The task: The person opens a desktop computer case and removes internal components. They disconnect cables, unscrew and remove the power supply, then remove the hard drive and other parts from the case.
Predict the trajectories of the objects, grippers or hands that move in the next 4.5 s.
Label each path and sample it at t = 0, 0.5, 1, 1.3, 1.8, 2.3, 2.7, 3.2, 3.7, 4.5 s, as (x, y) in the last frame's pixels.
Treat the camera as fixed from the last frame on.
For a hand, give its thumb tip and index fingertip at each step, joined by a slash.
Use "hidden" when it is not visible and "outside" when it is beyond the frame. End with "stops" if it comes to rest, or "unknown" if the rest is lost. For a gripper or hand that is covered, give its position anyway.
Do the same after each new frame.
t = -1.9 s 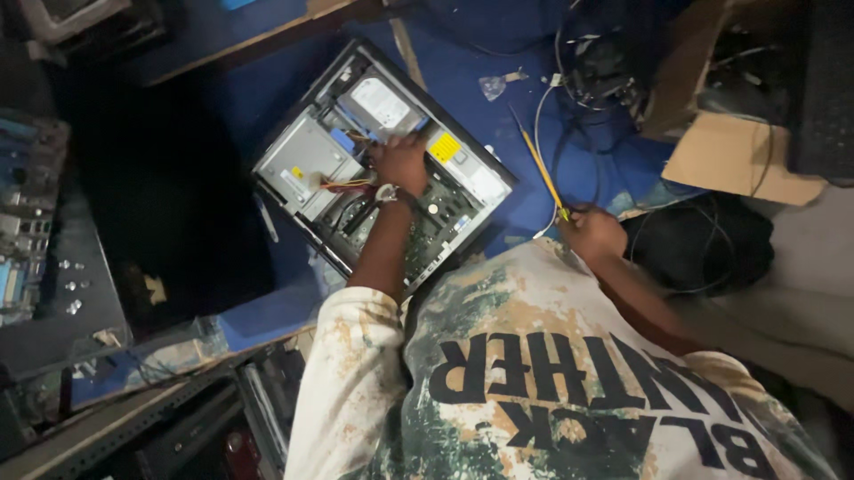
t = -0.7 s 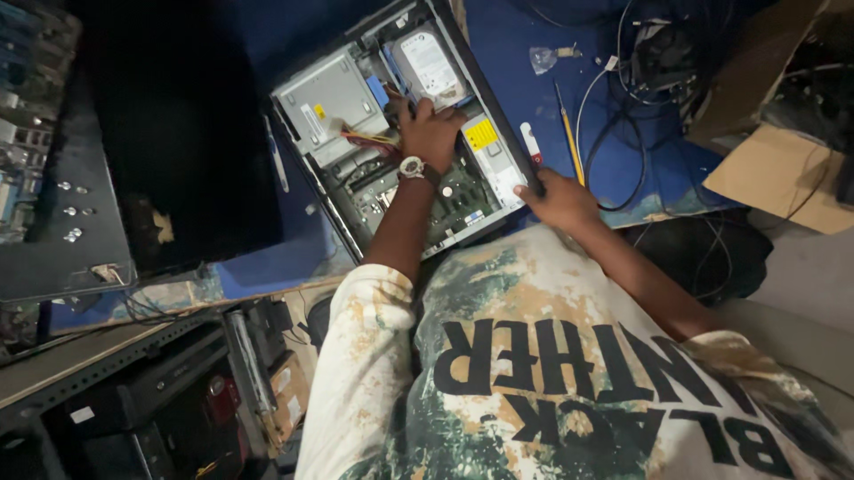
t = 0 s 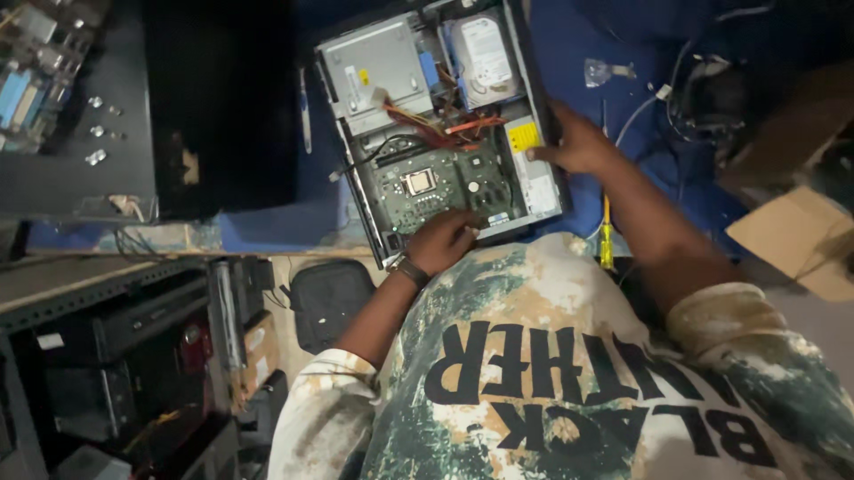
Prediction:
silver power supply with coloured cables: (531, 167) (531, 167) (532, 162) (532, 158) (532, 151) stops
left hand: (476, 231)/(480, 217) (504, 192)/(512, 164) (519, 238)/(494, 193) (521, 234)/(506, 178) (518, 235)/(508, 201) (516, 229)/(507, 198) (515, 230)/(507, 198) (520, 231)/(511, 196) (524, 232)/(505, 167) (527, 177)/(496, 134)
right hand: (527, 155)/(539, 96) (537, 153)/(526, 115) (503, 136)/(501, 108) (493, 117)/(513, 101) (490, 117)/(501, 106) (482, 98)/(480, 90) (481, 102)/(485, 94) (477, 97)/(487, 92) (481, 99)/(506, 92) (487, 94)/(506, 88)

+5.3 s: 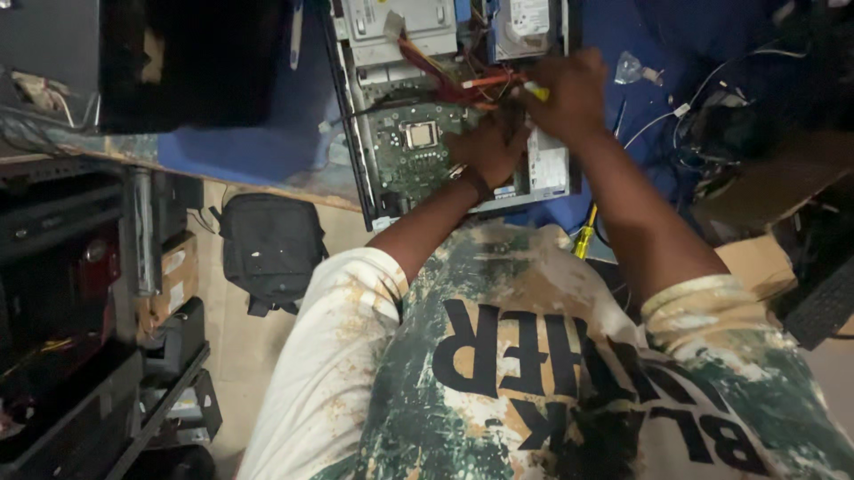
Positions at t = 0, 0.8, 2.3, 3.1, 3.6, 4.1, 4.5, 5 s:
left hand: (538, 123)/(517, 103) (526, 126)/(512, 108) (535, 126)/(532, 77) (514, 166)/(530, 84) (515, 157)/(523, 87) (495, 99)/(490, 66) (487, 101)/(481, 70) (466, 114)/(461, 101)
right hand: (508, 91)/(516, 65) (521, 170)/(556, 125) (520, 173)/(576, 132) (521, 181)/(571, 138) (520, 183)/(580, 133) (509, 158)/(552, 85) (507, 125)/(518, 74) (511, 130)/(515, 81)

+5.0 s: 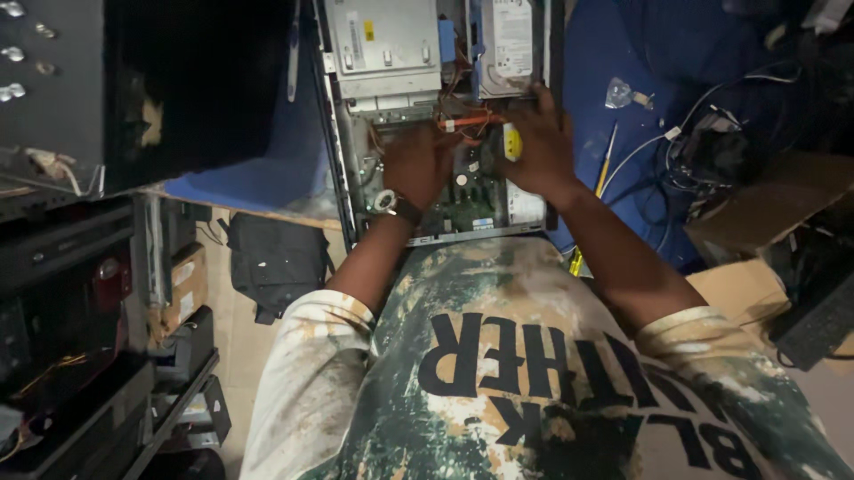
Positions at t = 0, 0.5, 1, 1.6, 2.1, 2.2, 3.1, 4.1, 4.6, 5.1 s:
open desktop computer case: (443, 109) (443, 109) (443, 109) (443, 109) (443, 109) (443, 109) (435, 114) (451, 142) (448, 130) (432, 130)
silver power supply with coloured cables: (522, 171) (527, 174) (525, 173) (523, 175) (520, 177) (520, 175) (515, 174) (512, 168) (480, 159) (480, 159)
left hand: (453, 148)/(448, 134) (481, 179)/(471, 176) (469, 150)/(469, 116) (474, 92)/(469, 91) (474, 154)/(468, 147) (474, 156)/(470, 146) (470, 165)/(464, 164) (532, 206)/(532, 144) (489, 187)/(506, 152) (480, 137)/(486, 137)
right hand: (497, 161)/(499, 115) (502, 165)/(503, 123) (497, 163)/(498, 120) (503, 159)/(498, 124) (494, 156)/(497, 126) (495, 153)/(497, 124) (498, 146)/(497, 130) (562, 252)/(565, 238) (536, 302)/(536, 290) (520, 243)/(563, 217)

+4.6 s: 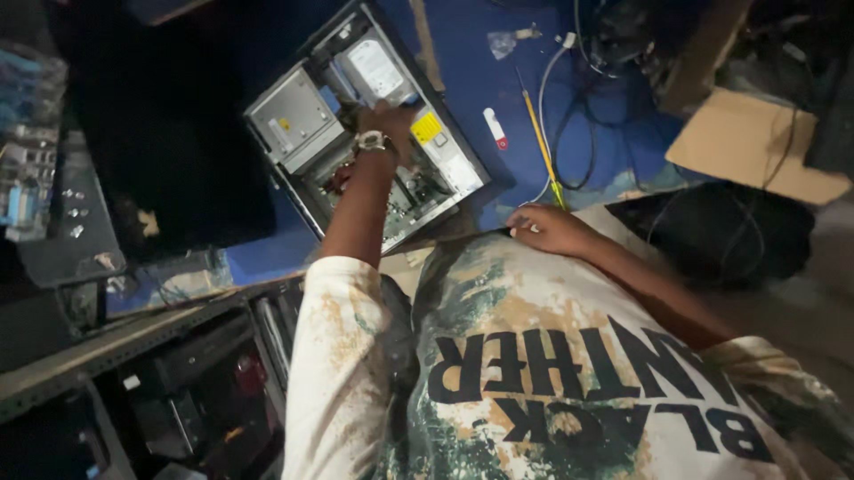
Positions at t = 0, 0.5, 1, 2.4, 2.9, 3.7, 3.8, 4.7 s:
open desktop computer case: (366, 133) (345, 138) stops
left hand: (412, 156)/(412, 123) (382, 123)/(387, 120) (369, 126)/(372, 121) (393, 176)/(393, 163) (403, 167)/(401, 168) (405, 159)/(399, 165) (405, 159)/(401, 166) (384, 193)/(382, 193)
right hand: (516, 235)/(514, 225) (449, 184)/(471, 143) (414, 184)/(453, 140) stops

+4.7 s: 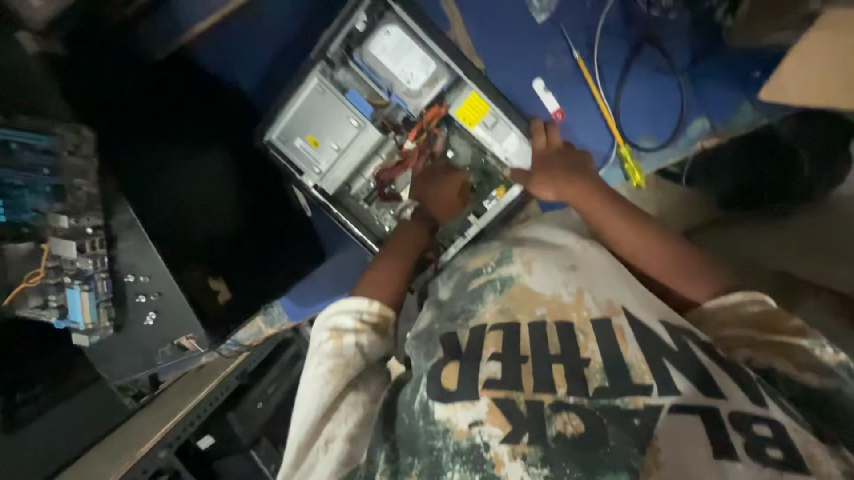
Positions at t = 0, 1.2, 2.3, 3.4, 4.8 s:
left hand: (465, 191)/(461, 190) (438, 122)/(444, 111) (440, 109)/(439, 104) (438, 136)/(435, 103) (423, 137)/(418, 122)
right hand: (508, 173)/(538, 115) (506, 179)/(535, 119) (508, 173)/(540, 113) (450, 136)/(449, 82) (442, 112)/(435, 103)

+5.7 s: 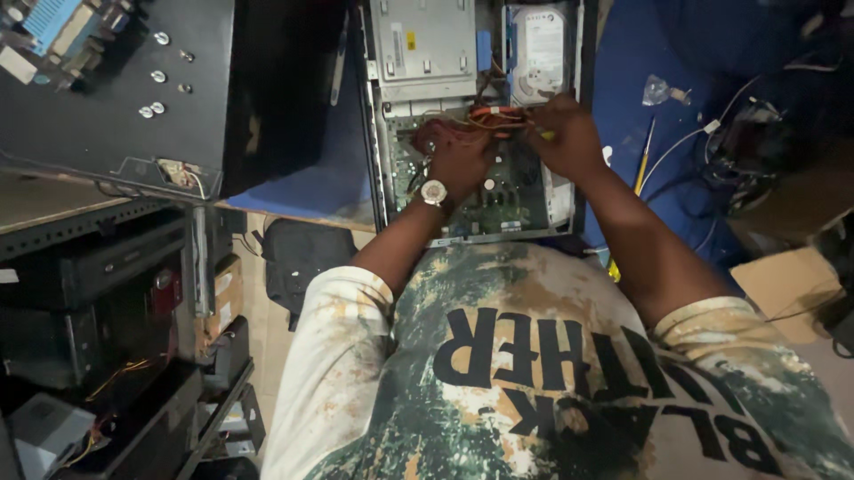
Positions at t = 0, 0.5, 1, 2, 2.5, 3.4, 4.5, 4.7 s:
open desktop computer case: (478, 113) (478, 113) (478, 113) (471, 123) (472, 122) (477, 120) (475, 136) (474, 141)
silver power supply with coloured cables: (556, 168) (555, 169) (555, 172) (545, 176) (547, 177) (540, 189) (573, 252) (552, 262)
left hand: (491, 155)/(496, 138) (489, 146)/(499, 127) (512, 144)/(520, 121) (404, 215)/(390, 183) (398, 218)/(394, 185) (392, 219)/(386, 182) (401, 227)/(396, 205) (418, 196)/(423, 198)
right hand: (530, 133)/(530, 119) (529, 132)/(531, 114) (532, 133)/(534, 117) (520, 138)/(523, 127) (514, 143)/(518, 132) (534, 172)/(539, 157) (585, 250)/(595, 235) (556, 276)/(558, 258)

